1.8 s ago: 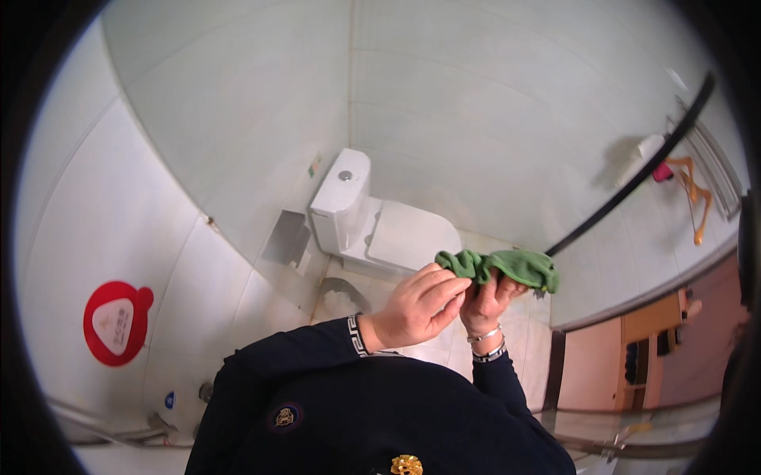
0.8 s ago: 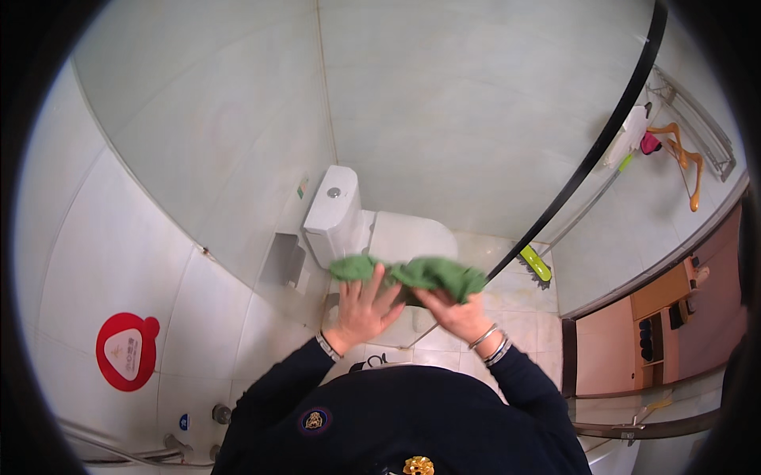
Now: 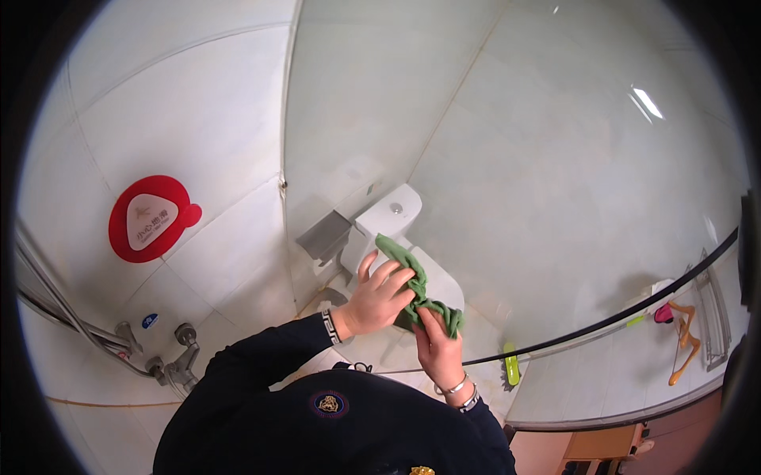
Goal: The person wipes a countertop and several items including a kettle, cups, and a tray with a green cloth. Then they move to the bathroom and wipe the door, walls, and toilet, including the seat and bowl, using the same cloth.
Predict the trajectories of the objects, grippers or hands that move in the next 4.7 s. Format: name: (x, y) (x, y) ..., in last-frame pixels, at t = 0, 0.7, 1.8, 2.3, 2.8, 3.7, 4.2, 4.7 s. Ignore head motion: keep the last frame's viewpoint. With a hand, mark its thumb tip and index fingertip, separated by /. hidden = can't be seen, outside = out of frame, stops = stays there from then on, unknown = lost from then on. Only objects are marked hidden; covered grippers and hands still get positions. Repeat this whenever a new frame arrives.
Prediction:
green cloth: (419, 285) (367, 233) (459, 187) (491, 288) (481, 269) (391, 161) (327, 111) (432, 159)
left hand: (402, 300)/(410, 293) (388, 274)/(385, 237) (475, 248)/(484, 185) (484, 335)/(525, 312) (483, 313)/(517, 289) (401, 210)/(384, 148) (346, 146)/(306, 98) (444, 213)/(426, 134)
right hand: (426, 328)/(423, 309) (398, 263)/(390, 245) (512, 275)/(517, 245) (504, 345)/(526, 334) (479, 330)/(487, 311) (404, 243)/(401, 203) (343, 180)/(341, 146) (445, 246)/(449, 207)

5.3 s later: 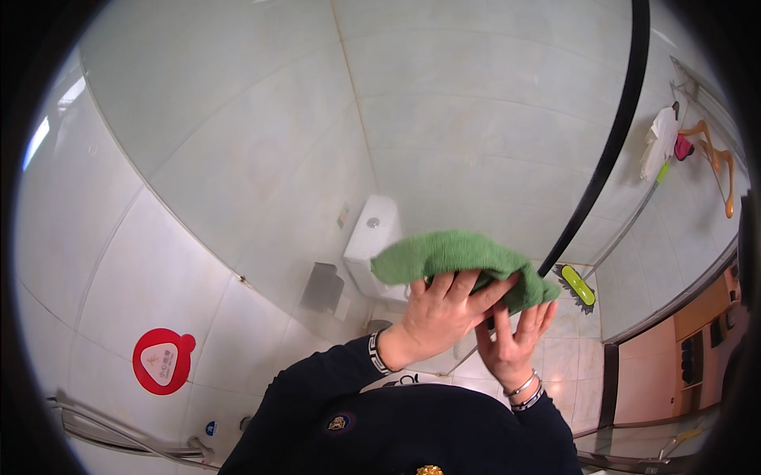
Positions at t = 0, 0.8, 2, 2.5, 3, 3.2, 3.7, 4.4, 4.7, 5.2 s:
green cloth: (466, 259) (446, 187) (254, 255) (351, 291) (434, 309) (404, 306) (297, 295) (297, 282) (381, 268) (463, 208)
left hand: (495, 299)/(518, 266) (501, 261)/(488, 191) (290, 259)/(243, 253) (392, 293)/(336, 291) (472, 330)/(425, 311) (440, 325)/(404, 305) (337, 293)/(310, 288) (342, 285)/(306, 275) (435, 311)/(398, 270) (497, 280)/(511, 237)
right hand: (484, 313)/(490, 295) (490, 276)/(499, 251) (290, 287)/(269, 264) (399, 321)/(376, 302) (467, 330)/(451, 314) (432, 331)/(413, 312) (313, 313)/(298, 299) (331, 309)/(312, 290) (430, 318)/(422, 301) (490, 290)/(497, 262)

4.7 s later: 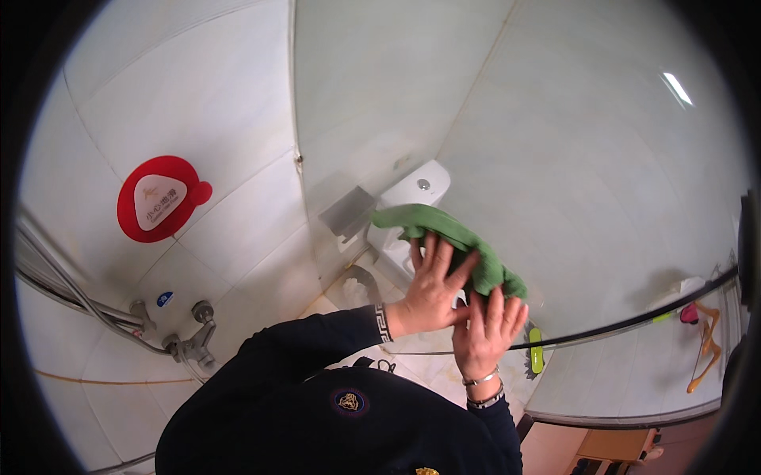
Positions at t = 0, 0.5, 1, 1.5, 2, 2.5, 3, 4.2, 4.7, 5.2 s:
green cloth: (458, 240) (572, 246) (483, 88) (351, 88) (422, 177) (541, 235) (542, 232) (370, 164) (464, 256) (608, 213)
left hand: (478, 306)/(476, 252) (556, 315)/(594, 294) (496, 163)/(506, 79) (377, 129)/(331, 71) (446, 225)/(419, 158) (530, 304)/(558, 261) (521, 293)/(558, 253) (392, 201)/(354, 149) (467, 301)/(474, 255) (574, 297)/(631, 254)
right hand: (471, 310)/(476, 292) (539, 319)/(568, 303) (482, 187)/(492, 144) (371, 150)/(358, 116) (430, 257)/(429, 223) (516, 311)/(544, 293) (521, 302)/(542, 282) (388, 228)/(381, 196) (462, 320)/(477, 299) (563, 308)/(602, 290)

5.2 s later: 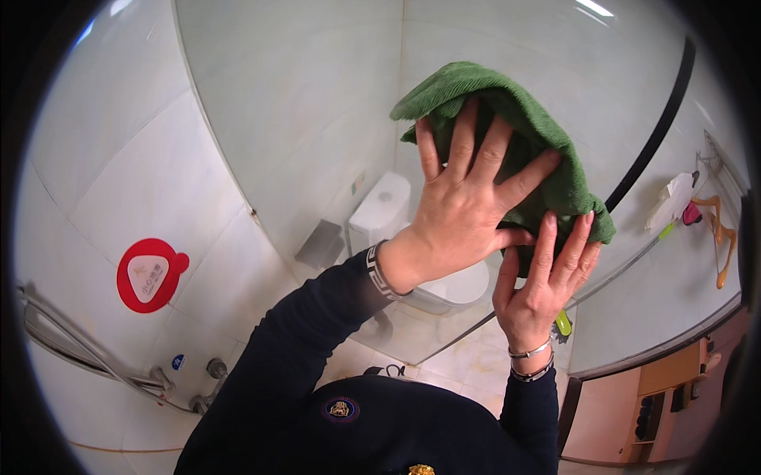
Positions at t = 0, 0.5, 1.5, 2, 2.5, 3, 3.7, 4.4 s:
green cloth: (514, 142) (519, 151) (243, 83) (306, 208) (415, 246) (447, 275) (292, 238) (341, 269)
left hand: (521, 238)/(550, 168) (524, 233)/(550, 175) (269, 111)/(219, 78) (333, 231)/(292, 201) (426, 277)/(429, 242) (443, 299)/(472, 294) (307, 252)/(293, 225) (358, 286)/(346, 257)
right hand: (517, 254)/(543, 218) (521, 246)/(549, 223) (271, 134)/(254, 102) (344, 259)/(329, 228) (444, 304)/(447, 287) (443, 324)/(458, 311) (318, 294)/(312, 277) (368, 323)/(363, 304)

